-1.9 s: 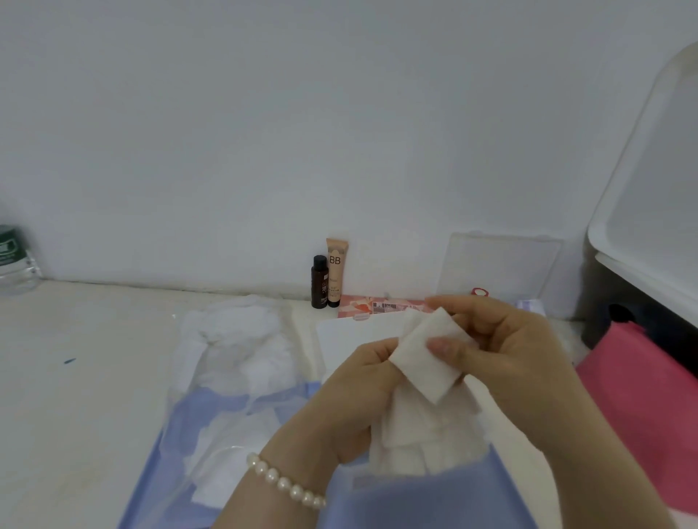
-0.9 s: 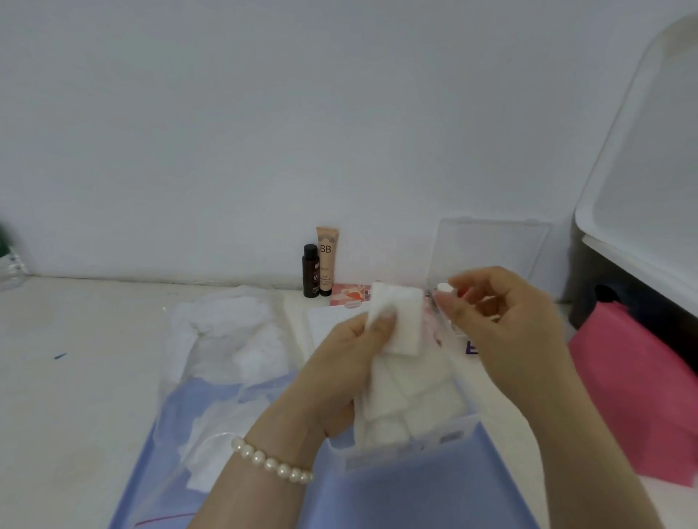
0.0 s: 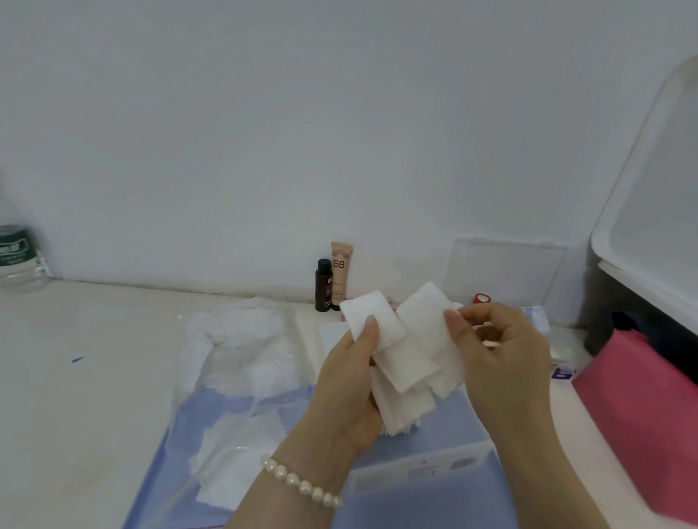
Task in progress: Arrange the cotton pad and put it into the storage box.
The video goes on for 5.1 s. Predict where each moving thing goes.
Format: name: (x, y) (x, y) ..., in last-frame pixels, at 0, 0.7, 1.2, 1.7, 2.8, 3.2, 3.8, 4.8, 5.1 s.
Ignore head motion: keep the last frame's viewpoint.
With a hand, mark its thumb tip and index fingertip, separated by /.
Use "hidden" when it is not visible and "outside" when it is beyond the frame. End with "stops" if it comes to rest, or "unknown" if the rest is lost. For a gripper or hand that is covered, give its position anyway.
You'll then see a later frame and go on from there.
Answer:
bunch of white cotton pads: (406, 351) (399, 336) (398, 322) (390, 342) (432, 373) (435, 384) (433, 390) (402, 339) (398, 330)
left hand: (376, 316)/(400, 311) (385, 307)/(437, 319) (408, 321)/(432, 326) (356, 307)/(387, 307) (432, 372)/(453, 352) (442, 398)/(468, 365) (451, 388)/(472, 365) (420, 347)/(426, 325) (411, 344)/(425, 316)
right hand: (452, 306)/(452, 316) (415, 317)/(425, 327) (409, 320)/(417, 332) (434, 317)/(438, 319) (446, 327)/(443, 302) (442, 332)/(439, 308) (433, 326)/(438, 320) (421, 331)/(425, 316) (416, 325)/(424, 329)

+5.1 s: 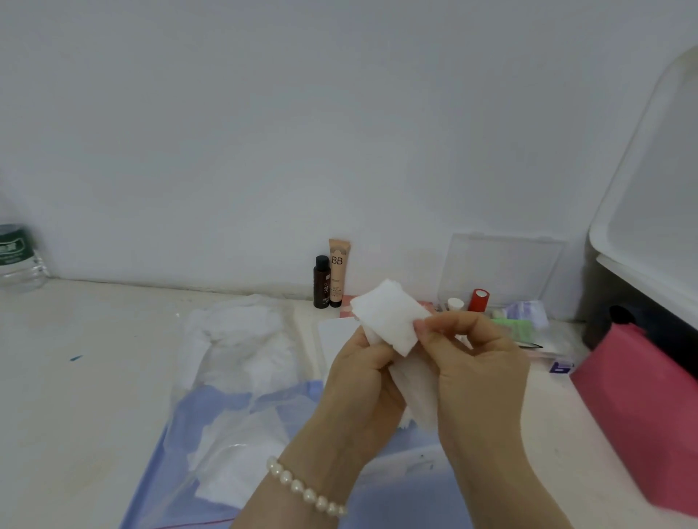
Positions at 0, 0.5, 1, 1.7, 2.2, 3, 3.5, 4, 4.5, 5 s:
bunch of white cotton pads: (395, 325) (393, 316) (384, 319) (412, 328) (399, 338) (397, 333) (372, 329) (392, 325) (390, 324) (446, 388)
left hand: (408, 339)/(422, 311) (367, 310)/(432, 311) (380, 314)/(412, 306) (358, 311)/(406, 309) (410, 327)/(435, 318) (385, 314)/(415, 307) (353, 309)/(367, 301) (382, 313)/(404, 304) (413, 332)/(423, 314) (440, 416)/(428, 362)
right hand: (413, 319)/(421, 323) (414, 324)/(422, 327) (419, 315)/(431, 315) (442, 309)/(451, 326) (411, 310)/(411, 320) (381, 326)/(401, 315) (446, 328)/(449, 330) (402, 324)/(404, 316) (405, 336)/(405, 329) (435, 372)/(450, 372)

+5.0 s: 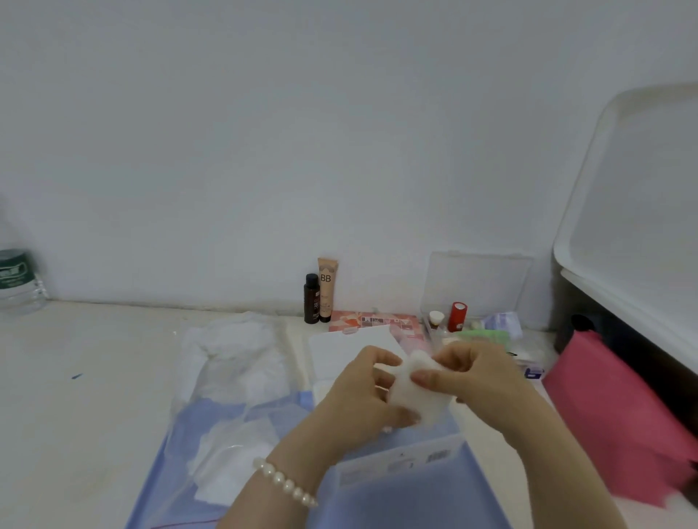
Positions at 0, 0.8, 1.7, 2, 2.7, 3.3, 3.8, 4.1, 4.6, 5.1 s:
bunch of white cotton pads: (420, 390) (399, 379) (405, 377) (397, 377) hidden hidden hidden hidden hidden hidden
bunch of white cotton pads: (231, 458) (231, 458) (231, 458) (231, 458) (231, 458) (222, 460) (225, 501) (314, 446) (349, 335) (357, 325)
left hand: (416, 416)/(404, 368) (360, 410)/(362, 367) (393, 413)/(393, 365) (393, 418)/(385, 362) (285, 433)/(274, 433) (166, 496)/(216, 417) (180, 466)/(212, 401) (224, 397)/(232, 393) (343, 317)/(356, 316) (342, 303)/(360, 301)
right hand: (410, 377)/(424, 376) (395, 375)/(413, 363) (407, 379)/(412, 376) (394, 374)/(401, 377) (355, 387)/(347, 398) (239, 466)/(242, 408) (209, 519)/(224, 492) (298, 512)/(304, 430) (342, 359)/(380, 292) (360, 316)/(373, 314)

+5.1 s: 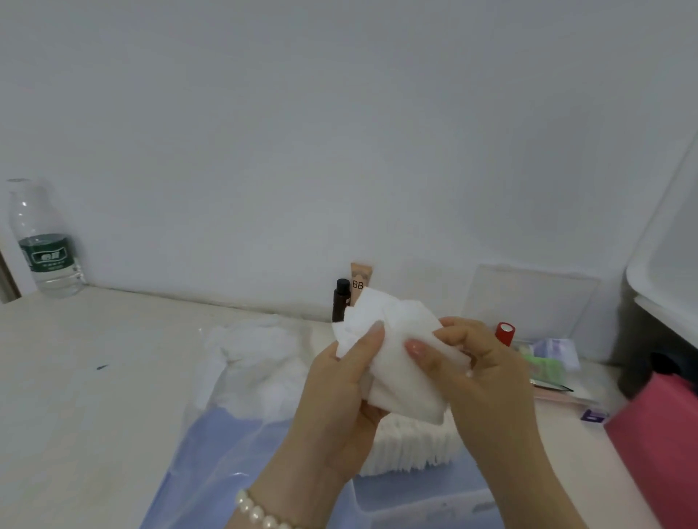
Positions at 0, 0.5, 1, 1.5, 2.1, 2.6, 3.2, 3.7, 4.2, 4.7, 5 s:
bunch of white cotton pads: (399, 351) (395, 360) (389, 358) (409, 367) (408, 363) (398, 361) (416, 398) (417, 396) (401, 376) (396, 380) (393, 376)
left hand: (383, 323)/(402, 321) (401, 333)/(416, 323) (372, 319)/(382, 304) (394, 334)/(414, 321) (376, 321)/(408, 324) (411, 353)/(411, 327) (429, 406)/(443, 376) (429, 419)/(449, 376) (381, 338)/(398, 331) (385, 337)/(410, 337) (381, 336)/(411, 338)
right hand: (407, 344)/(419, 340) (391, 346)/(414, 346) (493, 322)/(476, 319) (420, 339)/(433, 339) (430, 335)/(446, 329) (484, 329)/(456, 311) (427, 358)/(431, 351) (425, 342)/(439, 334) (432, 387)/(431, 341) (391, 396)/(402, 369) (391, 388)/(397, 353)

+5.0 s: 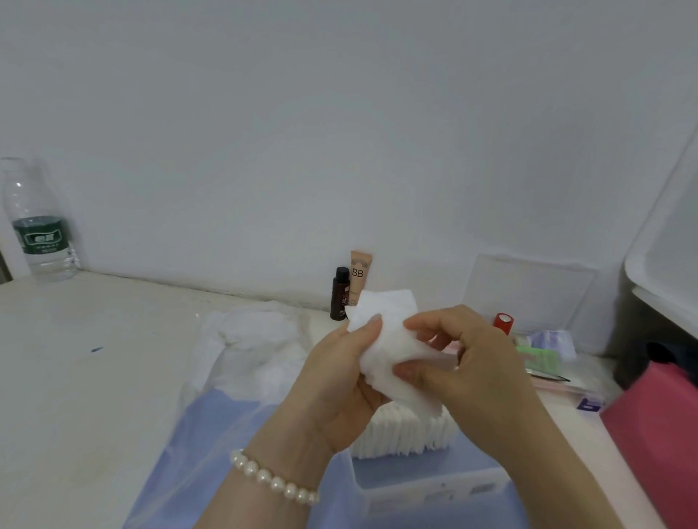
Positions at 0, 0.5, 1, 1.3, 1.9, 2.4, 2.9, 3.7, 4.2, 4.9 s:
bunch of white cotton pads: (397, 349) (422, 316) (394, 320) (392, 318) (414, 310) (420, 341) (417, 341) (406, 341) (433, 314) (421, 323)
left hand: (383, 315)/(414, 318) (352, 294)/(376, 277) (374, 305)/(405, 290) (369, 303)/(410, 294) (363, 297)/(385, 284) (408, 329)/(431, 320) (388, 311)/(427, 316) (381, 308)/(421, 314) (395, 325)/(408, 309) (411, 317)/(416, 294)
right hand: (393, 366)/(401, 330) (478, 311)/(449, 292) (405, 319)/(414, 309) (397, 320)/(424, 296) (449, 304)/(438, 293) (428, 346)/(420, 319) (404, 334)/(417, 313) (395, 335)/(419, 326) (451, 299)/(446, 287) (433, 313)/(415, 301)

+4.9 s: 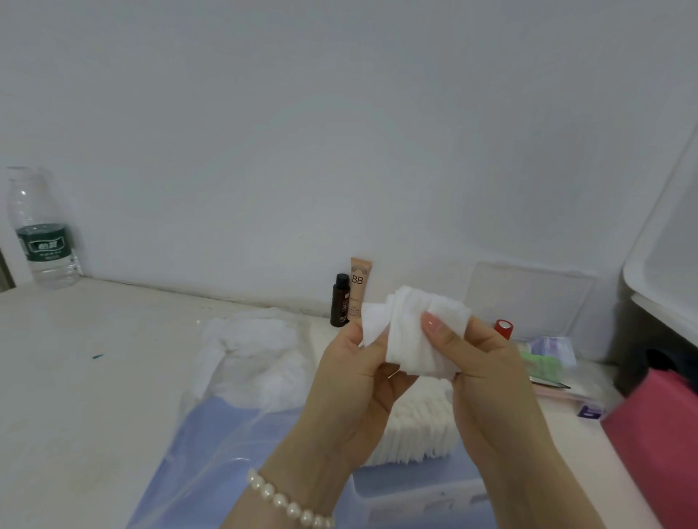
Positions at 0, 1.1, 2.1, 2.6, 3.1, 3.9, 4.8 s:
bunch of white cotton pads: (419, 330) (440, 321) (417, 339) (410, 338) (413, 333) (494, 388) (479, 379)
left hand: (409, 325)/(414, 302) (382, 323)/(410, 321) (364, 330)/(367, 324) (351, 311)/(393, 317) (408, 330)/(403, 309) (516, 425)/(509, 371) (454, 427)/(458, 412)
right hand: (430, 321)/(413, 308) (448, 315)/(457, 301) (432, 327)/(417, 300) (417, 333)/(434, 320) (427, 316)/(436, 326) (478, 333)/(455, 354) (476, 396)/(484, 360)

